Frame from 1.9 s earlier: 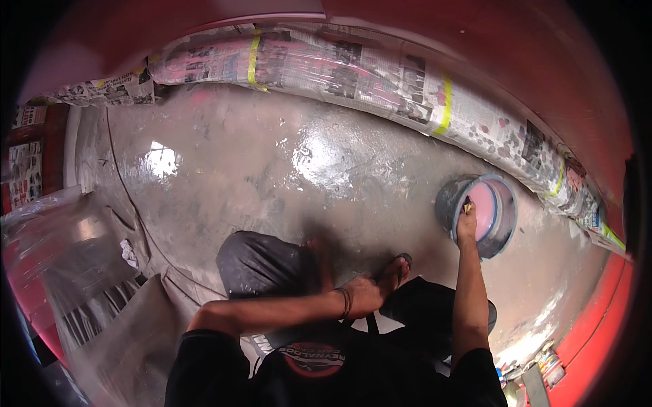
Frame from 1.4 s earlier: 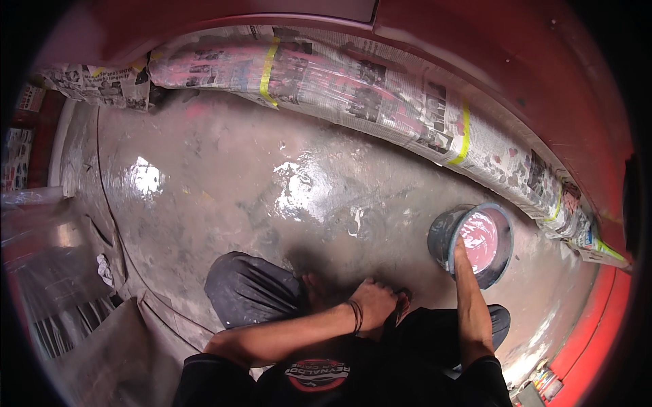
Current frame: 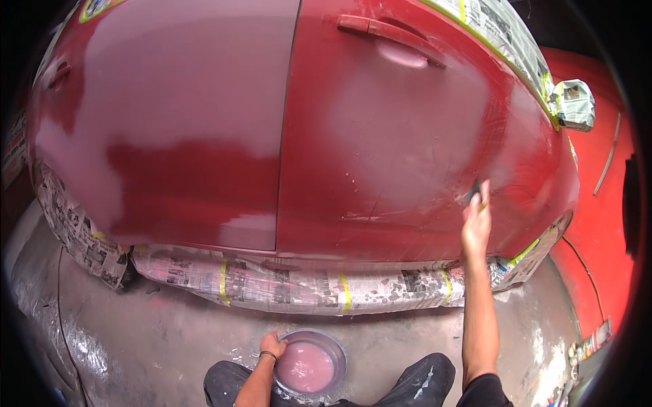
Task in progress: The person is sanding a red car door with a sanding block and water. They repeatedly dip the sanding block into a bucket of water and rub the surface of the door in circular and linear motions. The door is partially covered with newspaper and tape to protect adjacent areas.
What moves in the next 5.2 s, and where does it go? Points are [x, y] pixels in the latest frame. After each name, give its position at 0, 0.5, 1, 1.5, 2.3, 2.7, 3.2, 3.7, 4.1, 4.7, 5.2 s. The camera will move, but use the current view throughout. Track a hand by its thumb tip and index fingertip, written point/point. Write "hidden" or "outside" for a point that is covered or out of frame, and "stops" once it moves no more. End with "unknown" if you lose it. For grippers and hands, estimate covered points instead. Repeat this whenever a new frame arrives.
dark grey plastic bucket: [309, 363] [311, 364] [318, 364] [317, 365] [320, 363] [319, 362] [318, 362] [317, 362] [319, 360] [334, 356] [329, 354]
sanding block wrapped in dark sandpaper: [476, 192] [378, 81] [403, 76] [421, 64] [394, 57] [337, 120] [303, 148] [311, 141] [455, 99] [398, 217] [350, 290]
left hand: [286, 341]/[279, 340] [288, 341]/[280, 338] [291, 342]/[285, 338] [290, 341]/[284, 338] [293, 339]/[285, 336] [292, 338]/[284, 336] [290, 338]/[283, 335] [296, 337]/[286, 334] [303, 333]/[292, 331] [313, 333]/[302, 333] [358, 385]/[374, 403]
right hand: [473, 197]/[480, 186] [371, 84]/[382, 54] [391, 78]/[405, 54] [411, 62]/[431, 41] [377, 58]/[385, 26] [311, 139]/[320, 98] [295, 163]/[292, 129] [301, 167]/[301, 133] [429, 91]/[455, 75] [375, 87]/[390, 56] [347, 297]/[347, 277]

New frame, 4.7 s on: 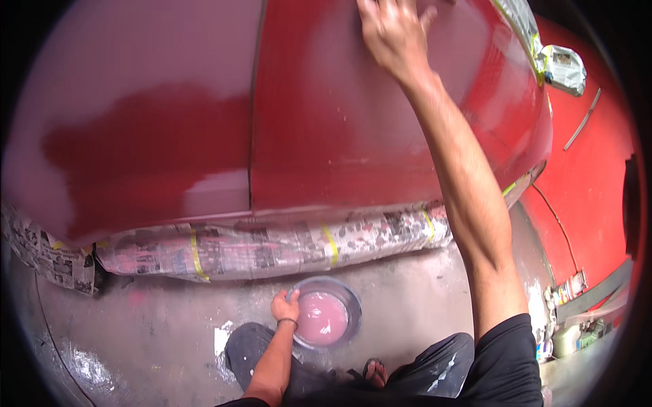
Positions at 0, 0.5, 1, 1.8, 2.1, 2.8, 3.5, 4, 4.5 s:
sanding block wrapped in dark sandpaper: [391, 159] [338, 245] [335, 252] [329, 264] [355, 203] [318, 198] [336, 202] [346, 202] [395, 151]
left hand: [298, 292]/[287, 294] [363, 343]/[381, 358] [311, 321]/[323, 325] [331, 266]/[331, 258] [338, 211]/[366, 200] [304, 205]/[333, 197] [315, 213]/[343, 201] [330, 213]/[354, 201] [384, 166]/[403, 147]
right hand: [367, 12]/outside [337, 252]/[333, 230] [317, 319]/[320, 321] [356, 277]/[340, 290] [360, 290]/[346, 293] [368, 293]/[359, 277] [361, 299]/[352, 283] [356, 297]/[348, 279] [353, 291]/[348, 273]

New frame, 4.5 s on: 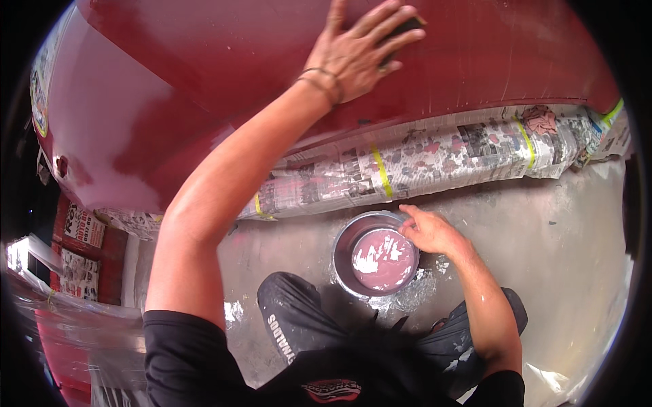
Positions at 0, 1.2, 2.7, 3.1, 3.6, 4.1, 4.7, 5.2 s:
sanding block wrapped in dark sandpaper: [395, 36] [340, 97] outside outside outside [172, 7] [201, 18] [203, 47]
left hand: [389, 60]/[405, 25] [342, 118]/[354, 84] unknown
right hand: [404, 231]/[406, 206] [418, 227]/[418, 201] [419, 227]/[419, 202] [419, 225]/[422, 200] [417, 223]/[418, 198] [427, 225]/[425, 199] [416, 234]/[412, 208] [413, 238]/[410, 210]

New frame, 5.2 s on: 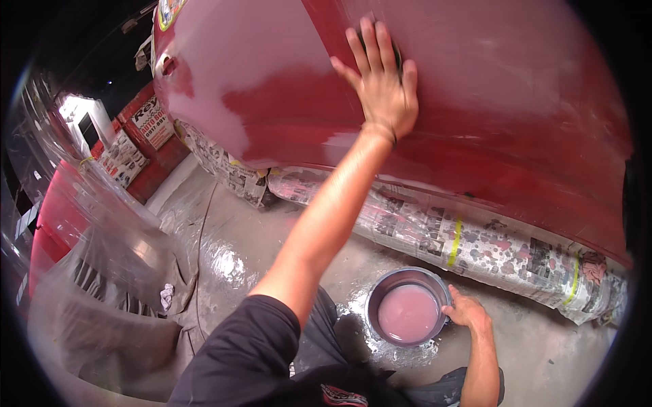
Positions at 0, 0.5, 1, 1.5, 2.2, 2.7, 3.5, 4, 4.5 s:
dark grey plastic bucket: [409, 306] [409, 307] [409, 307] [409, 307] [409, 307] [419, 314] [422, 315] stops
sanding block wrapped in dark sandpaper: [381, 53] [362, 40] [430, 289] [431, 308] [422, 304] [428, 315] outside outside outside
left hand: [414, 67]/[380, 28] [393, 52]/[357, 17] [423, 285]/[433, 283] [325, 388]/[349, 398] [316, 309]/[392, 320] [413, 280]/[412, 273] stops
right hand: [444, 310]/[455, 285] [451, 298]/[457, 280] [432, 297]/[441, 282] [436, 304]/[441, 305] [422, 311]/[425, 303] [429, 310]/[428, 305] outside outside outside

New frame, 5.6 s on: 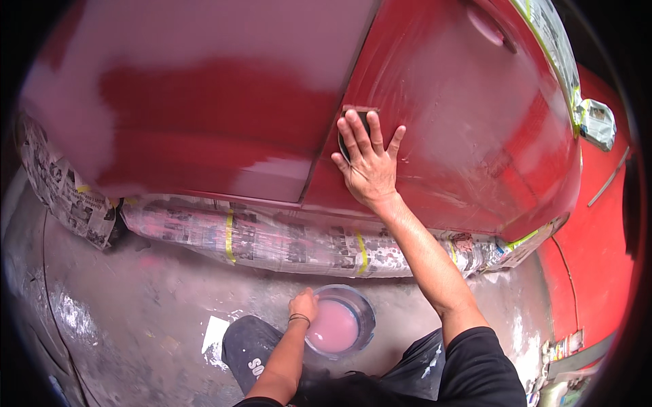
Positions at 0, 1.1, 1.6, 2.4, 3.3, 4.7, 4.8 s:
sanding block wrapped in dark sandpaper: [357, 132] [378, 109] [368, 145] [476, 191] hidden [468, 77] [516, 105]
left hand: [317, 296]/[309, 295] [311, 300]/[303, 298] [310, 297]/[300, 294] [313, 295]/[303, 292] [318, 296]/[309, 287] [312, 294]/[301, 282] [316, 294]/[305, 282]
right hand: [334, 142]/[342, 104] [348, 128]/[375, 94] [349, 157]/[376, 128] [464, 181]/[481, 174] [355, 66]/[370, 27] [442, 89]/[458, 59] [499, 89]/[515, 79]

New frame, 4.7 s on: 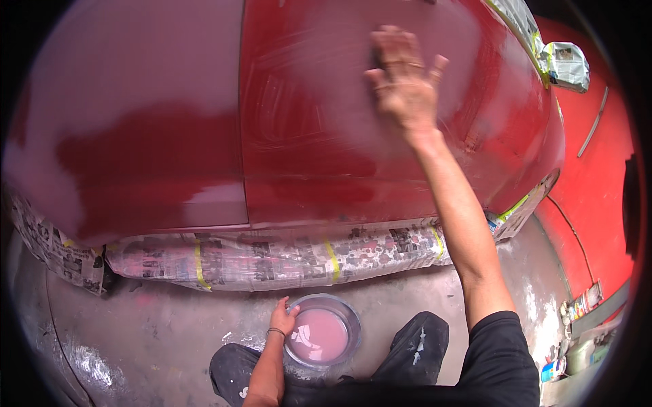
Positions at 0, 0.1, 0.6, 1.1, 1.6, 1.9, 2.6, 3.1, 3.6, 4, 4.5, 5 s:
dark grey plastic bucket: [323, 331] [325, 330] [323, 329] [321, 330] [319, 331] [320, 332] [322, 333] [325, 332] [326, 331] [329, 331] [331, 331] [354, 324]
sanding block wrapped in dark sandpaper: [390, 51] [461, 67] [453, 61] [442, 38] [441, 21] [500, 80] [350, 69] [340, 14] [260, 69] [406, 100] [369, 113] [398, 131]
left hand: [298, 308]/[286, 297] [301, 307]/[290, 296] [298, 306]/[287, 298] [297, 307]/[285, 298] [295, 308]/[284, 298] [297, 307]/[286, 297] [295, 311]/[290, 305] [299, 309]/[295, 303] [302, 308]/[299, 302] [304, 308]/[300, 302] [305, 308]/[303, 302] [324, 311]/[318, 306]
right hand: [362, 73]/[373, 35] [434, 53]/[454, 39] [427, 58]/[444, 33] [435, 45]/[438, 16] [436, 22]/[444, 4] [492, 62]/[501, 55] [340, 86]/[364, 48] [331, 40]/[345, 1] [261, 99]/[260, 53] [382, 98]/[416, 80] [345, 126]/[372, 96] [387, 129]/[416, 114]

